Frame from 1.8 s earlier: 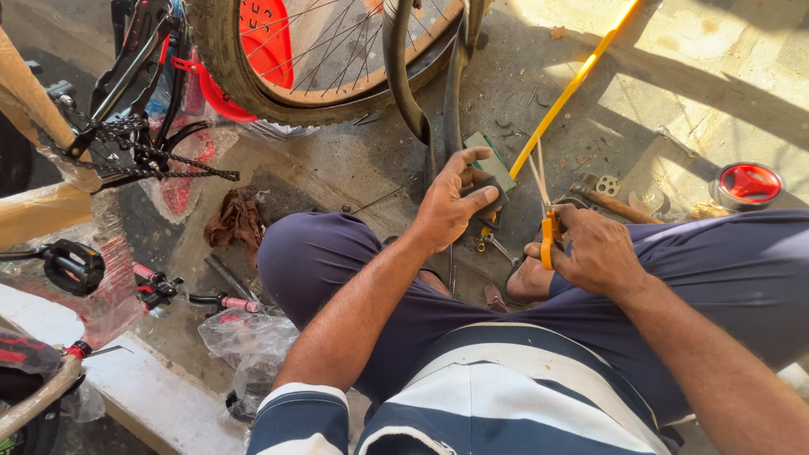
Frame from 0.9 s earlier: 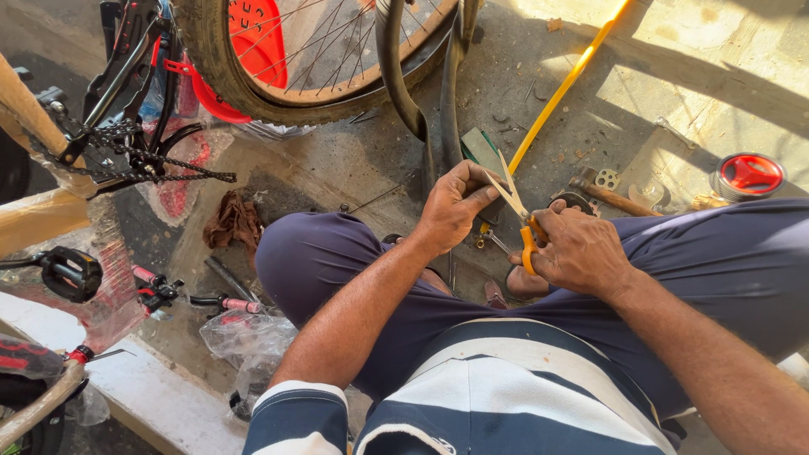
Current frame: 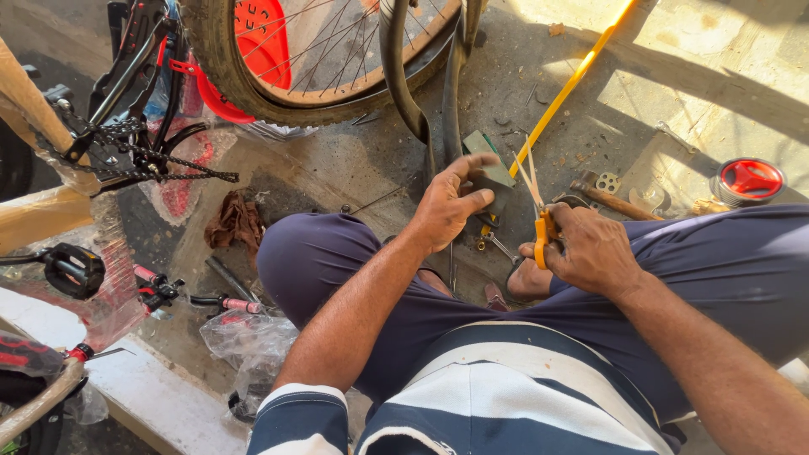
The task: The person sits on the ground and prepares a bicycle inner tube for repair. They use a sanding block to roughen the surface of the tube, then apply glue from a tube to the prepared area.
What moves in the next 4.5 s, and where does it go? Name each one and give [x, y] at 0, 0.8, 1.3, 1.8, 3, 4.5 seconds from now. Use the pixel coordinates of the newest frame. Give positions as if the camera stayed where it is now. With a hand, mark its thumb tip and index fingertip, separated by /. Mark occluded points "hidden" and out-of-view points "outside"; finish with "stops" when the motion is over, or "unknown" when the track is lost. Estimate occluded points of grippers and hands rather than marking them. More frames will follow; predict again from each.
orange-handled scissors: [540, 210] [532, 212] [556, 131] [556, 141] [539, 136] hidden
black rubber patch: [478, 185] [484, 185] [481, 175] [471, 149] [230, 217] [462, 150]
brown rag: [234, 224] [234, 224] [234, 224] [234, 224] [234, 224] [507, 137]
left hand: [488, 196]/[492, 168] [493, 192]/[497, 176] [483, 182]/[480, 169] [475, 158]/[470, 144] [233, 220]/[245, 205] [466, 147]/[477, 143]
right hand: [546, 244]/[555, 218] [526, 247]/[546, 226] [544, 156]/[571, 148] [531, 164]/[537, 157] [510, 172]/[519, 160] [545, 119]/[550, 101]

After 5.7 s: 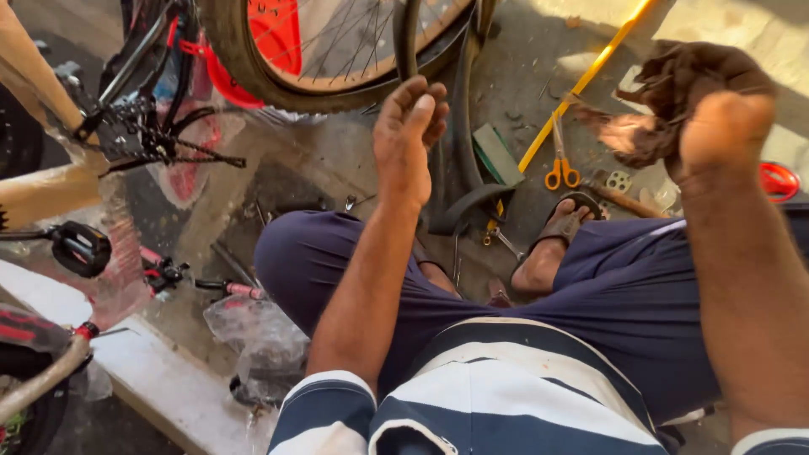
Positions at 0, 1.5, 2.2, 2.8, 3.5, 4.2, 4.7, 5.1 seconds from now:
black rubber patch: hidden hidden [473, 126] [473, 128] [473, 130] [497, 153] [506, 157] [481, 147]
brown rag: [670, 101] [530, 113] hidden hidden hidden [500, 169] [508, 175] [490, 177]
left hand: [425, 105]/[424, 86] [418, 138]/[406, 126] [462, 126]/[468, 115] [492, 163]/[506, 159] [496, 159]/[515, 146] [497, 163]/[517, 148] [494, 165]/[511, 149] [488, 159]/[489, 154]
right hand: [688, 78]/[681, 59] [556, 85]/[548, 80] [491, 114]/[491, 118] [514, 120]/[510, 115] [494, 119]/[498, 118] [530, 86]/[527, 97] [538, 103]/[532, 107] [498, 149]/[502, 149]

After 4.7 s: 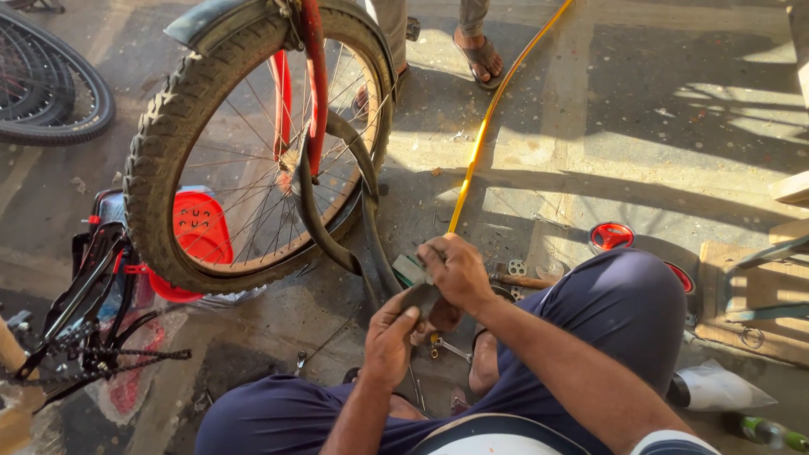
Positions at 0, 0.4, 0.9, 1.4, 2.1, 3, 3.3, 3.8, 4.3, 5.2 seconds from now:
black rubber patch: [418, 301] [400, 300] [422, 291] [437, 297] hidden [398, 291] hidden hidden hidden hidden
brown rag: [442, 310] [428, 317] [451, 282] [470, 271] [411, 289] [424, 314] [424, 300] [425, 274] [431, 285] [408, 298]
left hand: [412, 311]/[420, 293] [409, 306]/[409, 303] [425, 306]/[431, 294] [436, 311]/[442, 291] [425, 299]/[435, 289] [407, 297]/[408, 289] [424, 301]/[425, 294] [429, 293]/[436, 290] [439, 299]/[444, 294] [419, 311]/[428, 293]
right hand: [420, 257]/[420, 260] [408, 298]/[414, 296] [453, 265]/[449, 261] [445, 253]/[449, 252] [406, 264]/[408, 268] [409, 292]/[413, 289] [425, 297]/[432, 294] [426, 278]/[425, 270] [437, 273]/[439, 275] [406, 274]/[407, 277]

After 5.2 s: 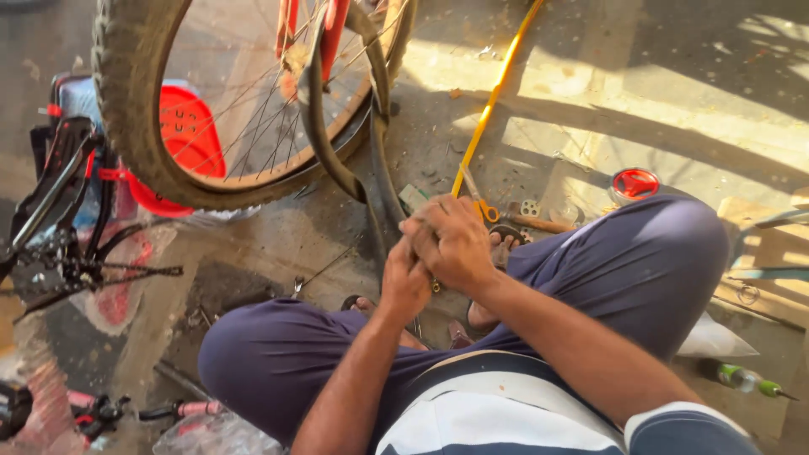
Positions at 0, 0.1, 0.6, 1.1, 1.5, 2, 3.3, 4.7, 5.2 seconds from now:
black rubber patch: hidden hidden [408, 243] [411, 240] [415, 244] [413, 255] [420, 259] [384, 212] [370, 207]
brown rag: [427, 234] [438, 216] [402, 237] [398, 233] [395, 233] [393, 243] [399, 249] [433, 190] [403, 222]
white bottle with black cap: [763, 375] [763, 375] [763, 375] [763, 375] [763, 375] [677, 399] hidden hidden hidden
white bottle with black cap: [714, 339] [714, 339] [714, 339] [714, 339] [714, 339] [714, 339] [671, 316] hidden hidden
left hand: [431, 247]/[441, 229] [438, 253]/[447, 236] [407, 246]/[413, 234] [407, 243]/[414, 234] [412, 245]/[421, 234] [412, 256]/[419, 249] [419, 262]/[425, 256] [379, 223]/[382, 209] [371, 214]/[375, 208]
right hand: [428, 207]/[426, 211] [436, 198]/[434, 210] [620, 224]/[630, 193] outside outside [662, 369]/[700, 374] [612, 338]/[624, 330] [430, 170]/[422, 172] [459, 209]/[463, 202]

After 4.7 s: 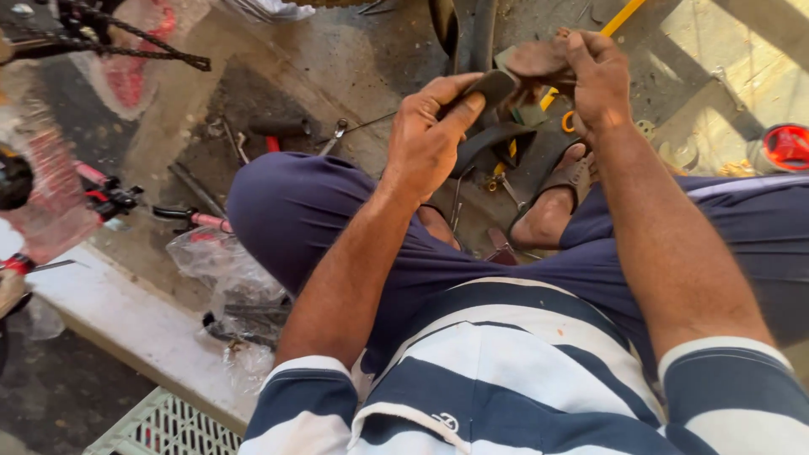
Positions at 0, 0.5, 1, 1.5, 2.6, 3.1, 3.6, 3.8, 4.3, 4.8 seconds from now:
black rubber patch: [490, 88] [474, 71] [464, 81] [486, 112] [500, 140] [491, 138] [489, 138] [501, 127] [537, 173] [539, 169]
brown rag: [537, 63] [467, 84] stops
green sanding block: hidden hidden [543, 121] [549, 111] [541, 144] [536, 134] [534, 143] [574, 155] [661, 25] [637, 147]
left hand: [478, 102]/[488, 82] [472, 84]/[479, 75] [461, 97]/[472, 91] [486, 127]/[506, 97] [503, 163]/[524, 130] [498, 158]/[518, 131] [497, 153]/[517, 121] [506, 149]/[520, 128] [524, 192]/[541, 177] [523, 196]/[548, 167]
right hand: [566, 40]/[549, 37] [544, 97]/[553, 89] [548, 132]/[567, 105] [572, 155]/[596, 118] [510, 172]/[554, 140] [513, 162]/[552, 145] [510, 169]/[553, 132] [554, 169]/[598, 114] [616, 60]/outside [602, 140]/[653, 88]

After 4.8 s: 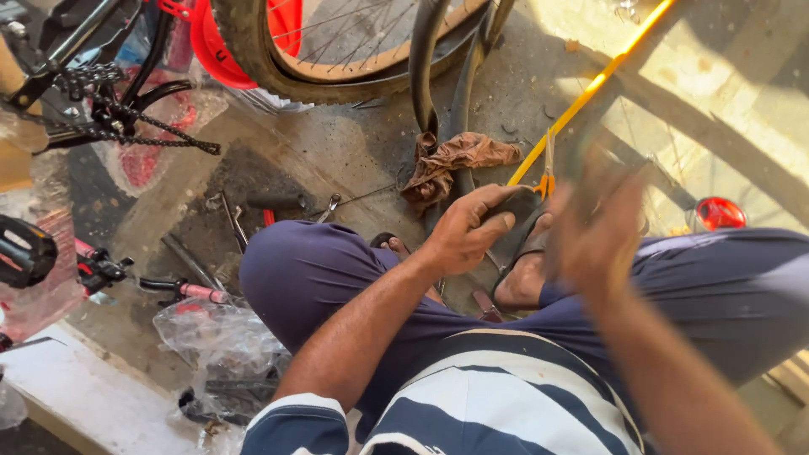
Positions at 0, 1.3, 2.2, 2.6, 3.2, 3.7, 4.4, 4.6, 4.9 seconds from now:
black rubber patch: [518, 202] [496, 214] [515, 211] [516, 209] [491, 219] [509, 211] stops
green sanding block: [588, 177] [540, 175] [582, 115] [596, 114] [530, 210] [577, 128] [560, 155] [584, 183] [598, 111]
right hand: [563, 175]/[592, 137] [530, 175]/[558, 133] [553, 130]/[590, 89] [562, 135]/[597, 90] [539, 182]/[567, 148] [554, 146]/[585, 114] [547, 154]/[576, 117] [560, 171]/[592, 138] [566, 138]/[589, 128]

